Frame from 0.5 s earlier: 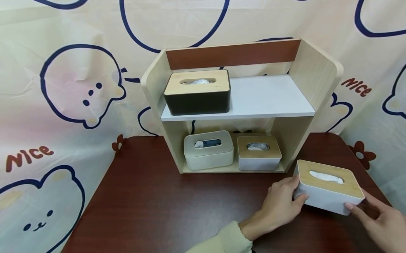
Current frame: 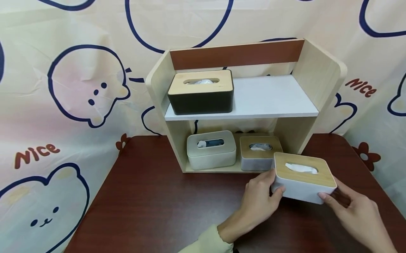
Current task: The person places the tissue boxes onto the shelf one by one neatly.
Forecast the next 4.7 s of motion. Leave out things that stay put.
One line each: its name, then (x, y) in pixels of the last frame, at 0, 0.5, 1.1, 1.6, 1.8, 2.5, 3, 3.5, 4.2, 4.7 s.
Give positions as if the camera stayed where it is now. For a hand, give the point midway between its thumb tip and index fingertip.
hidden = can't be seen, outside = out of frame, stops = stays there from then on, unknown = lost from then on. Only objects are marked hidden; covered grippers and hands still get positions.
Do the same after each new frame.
white tissue box with wooden lid: (303, 178) (276, 168) (255, 153) (256, 150) (257, 150) (265, 143) (273, 128) (281, 112) (282, 89) (277, 85)
left hand: (277, 177) (251, 168) (229, 156) (229, 154) (228, 154) (231, 148) (234, 133) (241, 113) (246, 93) (245, 88)
right hand: (323, 182) (293, 171) (272, 155) (275, 154) (277, 156) (291, 152) (303, 136) (310, 114) (308, 88) (302, 81)

